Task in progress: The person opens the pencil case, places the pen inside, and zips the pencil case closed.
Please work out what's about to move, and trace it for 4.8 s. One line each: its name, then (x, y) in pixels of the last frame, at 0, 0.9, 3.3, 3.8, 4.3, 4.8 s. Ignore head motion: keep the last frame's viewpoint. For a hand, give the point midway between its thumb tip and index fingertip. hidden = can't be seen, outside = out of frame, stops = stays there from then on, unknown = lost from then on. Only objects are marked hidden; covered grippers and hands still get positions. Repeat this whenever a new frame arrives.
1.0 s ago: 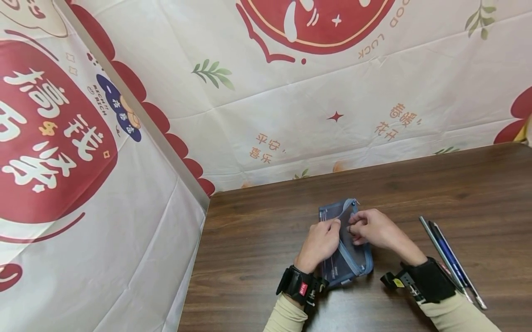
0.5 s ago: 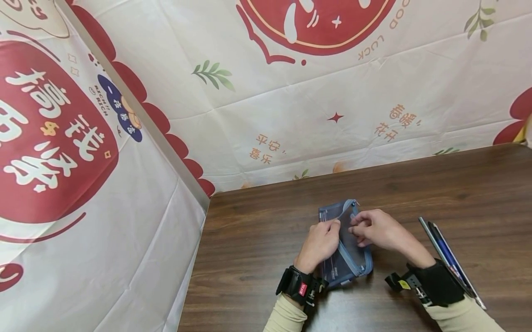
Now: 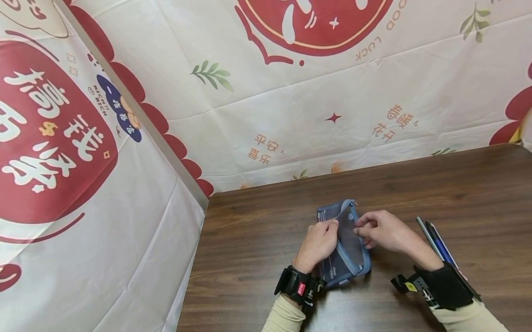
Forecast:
light green pencil: (434, 245) hidden hidden hidden (421, 249) (413, 239)
right hand: (363, 229) (395, 230) unknown

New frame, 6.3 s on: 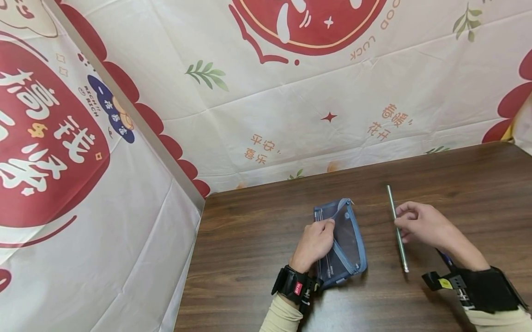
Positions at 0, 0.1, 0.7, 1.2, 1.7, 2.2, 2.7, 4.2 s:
light green pencil: (397, 229) (397, 229) (394, 233) (391, 235) (387, 239) (383, 242) (377, 242) (362, 239)
right hand: (403, 217) (402, 217) (398, 220) (395, 222) (390, 226) (386, 229) (381, 232) (363, 226)

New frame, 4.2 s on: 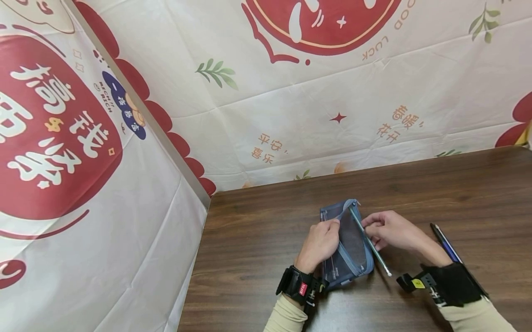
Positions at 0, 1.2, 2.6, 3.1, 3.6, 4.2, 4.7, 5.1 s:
light green pencil: (370, 242) (359, 242) (353, 246) (353, 248) hidden hidden hidden hidden
right hand: (372, 228) (363, 225) (357, 230) (357, 233) (359, 233) (378, 236) (403, 236) (423, 237)

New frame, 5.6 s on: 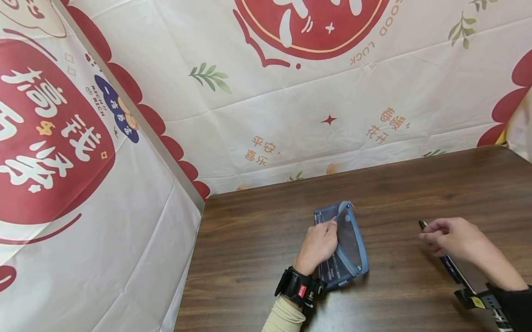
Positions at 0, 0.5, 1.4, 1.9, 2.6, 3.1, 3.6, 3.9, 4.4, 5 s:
silver and black pencil: (456, 267) (456, 267) (454, 265) (454, 264) (454, 263) (449, 255) (436, 249) (430, 247) (416, 246) (387, 243)
right hand: (430, 237) (441, 242) (450, 247) unknown

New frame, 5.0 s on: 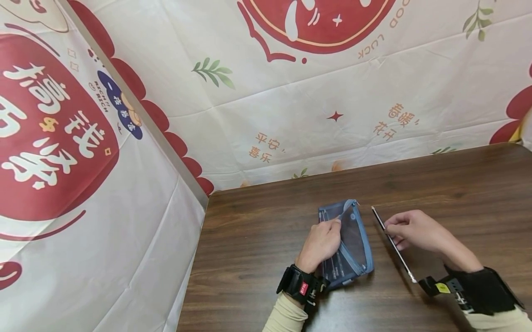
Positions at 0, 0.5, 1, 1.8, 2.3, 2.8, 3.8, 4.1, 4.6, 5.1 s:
silver and black pencil: (394, 244) (382, 244) (375, 244) (367, 244) (362, 242) (357, 240) hidden hidden hidden hidden
right hand: (393, 229) (383, 230) (374, 230) (365, 228) (362, 226) (359, 223) (374, 228) (388, 229) (403, 230) (420, 230)

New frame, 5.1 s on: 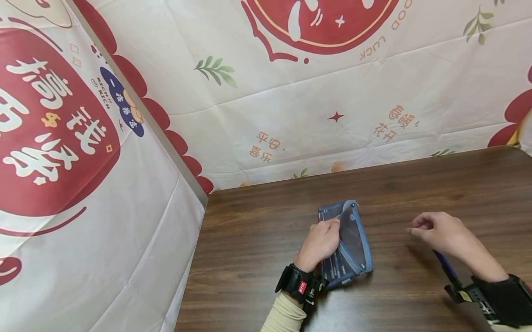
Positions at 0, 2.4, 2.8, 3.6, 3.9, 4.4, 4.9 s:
blue and black pen: (441, 258) (425, 248) (415, 243) (397, 236) (391, 235) (379, 236) (373, 236)
left hand: (349, 216) (347, 225) (347, 226) (345, 227) (345, 226) stops
right hand: (419, 231) (427, 238) (417, 235) (401, 229) (395, 229) (384, 230) (378, 230)

